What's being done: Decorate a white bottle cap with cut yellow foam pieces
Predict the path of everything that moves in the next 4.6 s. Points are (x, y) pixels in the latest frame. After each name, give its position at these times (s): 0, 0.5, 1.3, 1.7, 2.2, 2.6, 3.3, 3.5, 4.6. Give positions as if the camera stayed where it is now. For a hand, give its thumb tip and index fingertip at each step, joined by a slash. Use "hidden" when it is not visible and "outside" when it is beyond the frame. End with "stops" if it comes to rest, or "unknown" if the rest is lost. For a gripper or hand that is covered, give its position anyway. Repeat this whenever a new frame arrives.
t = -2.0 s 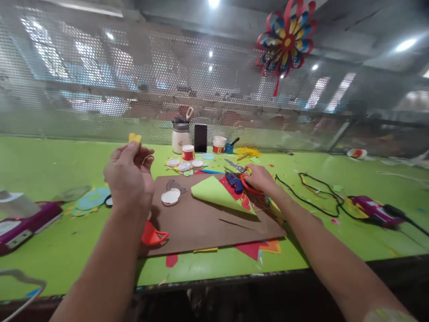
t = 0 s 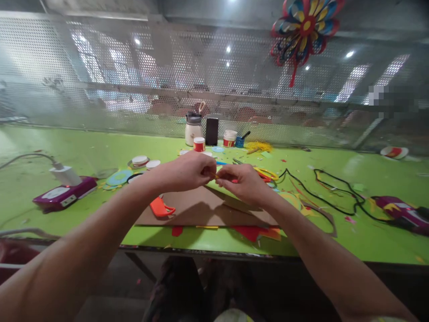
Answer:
white bottle cap with red rim: hidden hidden (183, 180) (183, 180) (204, 170) (235, 169) (241, 167) (239, 165) (223, 168)
cut yellow foam pieces: (217, 177) (216, 178) (223, 173) (223, 174) (230, 165) (243, 162) (242, 160) (240, 160) (237, 161)
left hand: (210, 179)/(212, 183) (215, 178)/(217, 180) (184, 189)/(184, 175) (188, 187)/(183, 183) (204, 179)/(207, 161) (234, 178)/(239, 147) (239, 175)/(235, 157) (234, 166)/(240, 163) (220, 166)/(226, 163)
right hand: (219, 181)/(216, 184) (216, 183)/(213, 182) (221, 177)/(226, 178) (219, 179)/(225, 179) (228, 165)/(232, 166) (239, 165)/(245, 167) (240, 164)/(239, 165) (239, 164)/(236, 164) (236, 164)/(235, 167)

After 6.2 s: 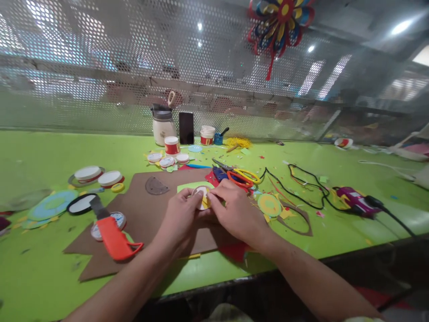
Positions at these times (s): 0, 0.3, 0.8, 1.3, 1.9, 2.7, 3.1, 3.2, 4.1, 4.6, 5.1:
white bottle cap with red rim: (202, 198) (205, 198) (207, 199) (204, 196) (203, 195) (211, 202) (212, 202) (213, 202) (194, 190) (183, 181) (183, 179)
cut yellow foam pieces: (206, 201) (207, 201) (208, 205) (206, 202) (204, 201) (211, 207) (213, 208) (213, 208) (196, 193) (185, 185) (185, 183)
small yellow foam strip: hidden (222, 175) (222, 178) (221, 181) (222, 181) (221, 184) (218, 183) (218, 183) (197, 177) (183, 167) (181, 162)
yellow-handled scissors: (237, 173) (237, 173) (237, 173) (237, 173) (237, 173) (237, 173) (237, 173) (237, 173) (232, 168) (227, 165) (213, 193)
red-handled scissors: (237, 180) hidden hidden hidden hidden hidden hidden hidden (234, 176) (226, 175) (210, 207)
left hand: (209, 191)/(204, 195) (207, 193)/(208, 192) (211, 193)/(208, 189) (208, 190)/(206, 188) (208, 190)/(204, 184) (215, 193)/(217, 192) (220, 193)/(221, 195) (219, 192)/(219, 195) (197, 186)/(198, 182) (184, 175)/(183, 172) (186, 172)/(184, 167)
right hand: (211, 193)/(209, 202) (220, 180)/(216, 186) (219, 183)/(216, 183) (216, 185)/(217, 178) (216, 184)/(215, 177) (213, 188)/(214, 184) (212, 188)/(211, 183) (211, 189)/(210, 183) (235, 172)/(235, 167) (237, 181)/(229, 165) (222, 205)/(219, 198)

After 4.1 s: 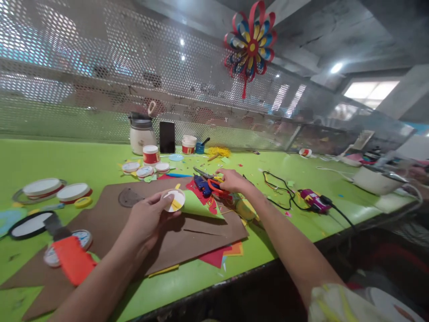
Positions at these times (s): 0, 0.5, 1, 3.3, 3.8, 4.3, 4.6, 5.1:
white bottle cap with red rim: (174, 200) (162, 192) (162, 190) (174, 205) stops
cut yellow foam pieces: (176, 204) (165, 196) (165, 194) (176, 209) stops
small yellow foam strip: (178, 187) (162, 178) (160, 173) (174, 190) stops
yellow-handled scissors: (213, 177) (207, 175) (194, 203) (192, 198) stops
red-handled scissors: (214, 185) (207, 184) (191, 218) (191, 226) stops
blue hot glue gun: (202, 185) (202, 185) (202, 185) (203, 216) (202, 218) stops
left hand: (177, 197)/(178, 192) (164, 186)/(163, 182) (166, 182)/(164, 178) (176, 195)/(174, 194) (178, 199)/(177, 196) stops
right hand: (215, 181)/(215, 176) (217, 190)/(210, 175) (203, 214)/(200, 207) (211, 224)/(202, 206) (209, 225)/(200, 208) (210, 225)/(202, 207) stops

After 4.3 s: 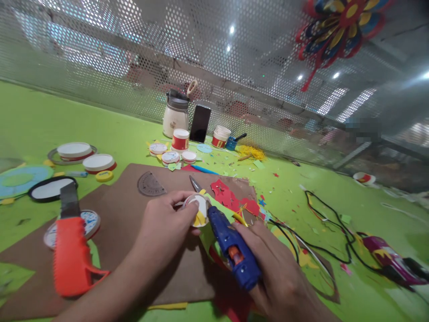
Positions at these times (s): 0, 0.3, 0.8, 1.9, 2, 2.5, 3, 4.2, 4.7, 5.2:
white bottle cap with red rim: (197, 210) (197, 210) (198, 211) (197, 211) (198, 211) (198, 211) (198, 210) (225, 241) (213, 224) (210, 228)
cut yellow foam pieces: (200, 217) (200, 217) (201, 218) (201, 218) (201, 218) (201, 218) (199, 217) (225, 254) (213, 235) (213, 237)
small yellow foam strip: (202, 192) (202, 192) (203, 192) (203, 192) (203, 192) (203, 191) (202, 191) (241, 201) (256, 199) (233, 213)
blue hot glue gun: (233, 247) (234, 247) (234, 247) (236, 247) (236, 247) (238, 248) (249, 238) hidden (243, 191) (243, 191)
left hand: (205, 202)/(203, 197) (205, 203)/(203, 196) (205, 204)/(202, 197) (206, 203)/(203, 196) (207, 204)/(203, 197) (206, 201)/(202, 196) (203, 201)/(200, 197) (226, 232)/(234, 224) (223, 215)/(220, 209) (218, 217)/(214, 215)
right hand: (243, 261)/(235, 228) (244, 262)/(236, 228) (244, 263)/(236, 228) (246, 265)/(240, 229) (244, 267)/(238, 230) (244, 266)/(239, 229) (251, 256)/(248, 223) (242, 209)/(234, 212) (250, 205)/(247, 207) (225, 218)/(224, 221)

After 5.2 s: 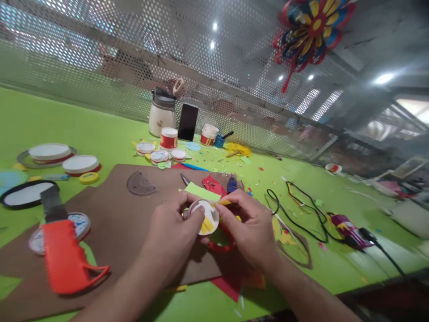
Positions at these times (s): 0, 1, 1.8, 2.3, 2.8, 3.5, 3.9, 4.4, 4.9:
small yellow foam strip: (224, 202) (224, 205) (223, 209) (220, 212) (223, 208) (222, 207) stops
right hand: (217, 208)/(216, 210) (218, 207)/(219, 216) (217, 210)/(220, 209) (221, 211)/(218, 214) (220, 212)/(216, 204) (221, 210)/(214, 199) (219, 211)/(216, 192) (220, 211)/(218, 189) (225, 208)/(222, 188)

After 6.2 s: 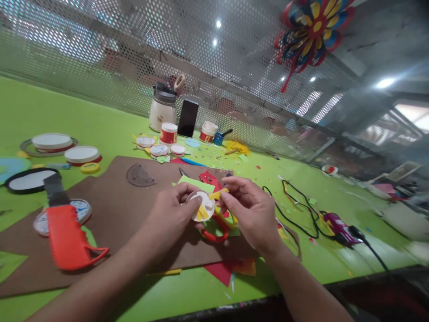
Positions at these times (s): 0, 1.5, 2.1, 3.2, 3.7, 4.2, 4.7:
small yellow foam strip: (219, 194) (217, 197) (216, 197) (215, 198) (210, 200) stops
left hand: (212, 195)/(208, 198) (209, 203)/(207, 201) (207, 206)/(207, 205) (208, 209)/(207, 208) (207, 208)/(204, 204) (208, 208)/(206, 206) (209, 204)/(205, 206)
right hand: (222, 195)/(222, 182) (216, 201)/(210, 191) (216, 202)/(209, 192) (213, 204)/(208, 193) (215, 202)/(214, 183) (214, 202)/(213, 182) (218, 202)/(213, 182)

